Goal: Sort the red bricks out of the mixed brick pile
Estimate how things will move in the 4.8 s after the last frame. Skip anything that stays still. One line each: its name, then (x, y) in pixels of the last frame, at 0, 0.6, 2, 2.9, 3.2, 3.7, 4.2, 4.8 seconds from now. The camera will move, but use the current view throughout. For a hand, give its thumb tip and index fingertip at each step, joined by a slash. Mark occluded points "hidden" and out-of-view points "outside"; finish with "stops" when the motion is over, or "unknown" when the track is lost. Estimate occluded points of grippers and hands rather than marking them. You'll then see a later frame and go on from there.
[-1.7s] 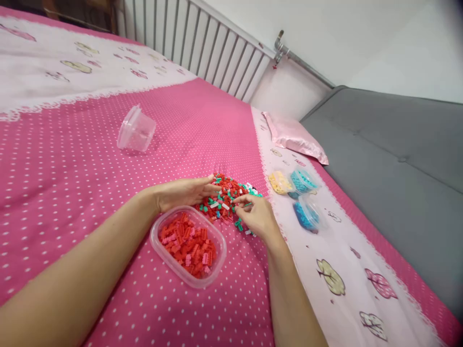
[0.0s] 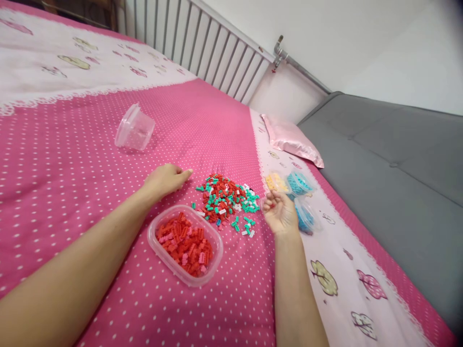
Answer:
small bunch of red bricks: (273, 201) (259, 204) (256, 205) (256, 205) (255, 205) (258, 201) (261, 206) (254, 204)
right hand: (272, 193)/(274, 192) (252, 203)/(249, 201) (245, 205)/(247, 204) (243, 204)/(245, 204) (240, 202)/(248, 205) (251, 194)/(256, 197) (255, 194)/(256, 192) (242, 202)/(241, 199)

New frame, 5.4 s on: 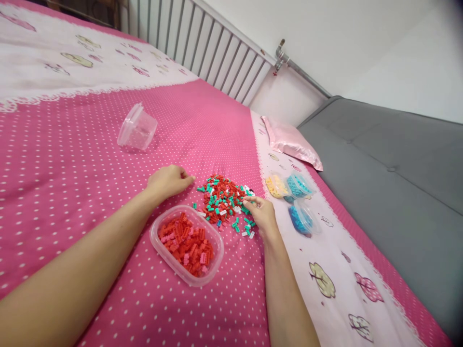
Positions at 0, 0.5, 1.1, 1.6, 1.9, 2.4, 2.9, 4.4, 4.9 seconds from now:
right hand: (243, 200)/(244, 200) (256, 192)/(259, 192) (271, 198)/(269, 191) (258, 203)/(263, 184) (259, 198)/(263, 184) (264, 194)/(266, 189) (265, 192)/(263, 189) (241, 200)/(241, 201) (248, 194)/(250, 197)

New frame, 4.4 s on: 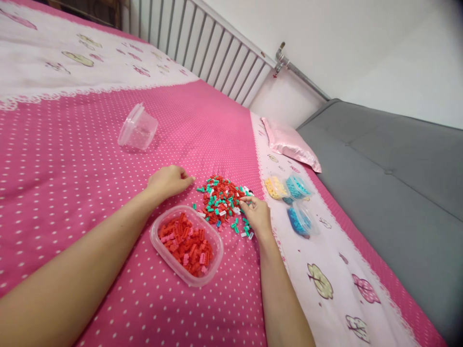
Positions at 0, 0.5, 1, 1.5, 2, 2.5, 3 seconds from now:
small bunch of red bricks: (251, 204) (255, 209) (263, 205) (258, 205) (253, 206) (253, 205) (258, 207)
right hand: (241, 201)/(240, 202) (248, 195)/(250, 198) (265, 198)/(264, 195) (248, 198)/(243, 195) (245, 204)/(244, 202) (244, 202)/(243, 203) (254, 193)/(255, 196)

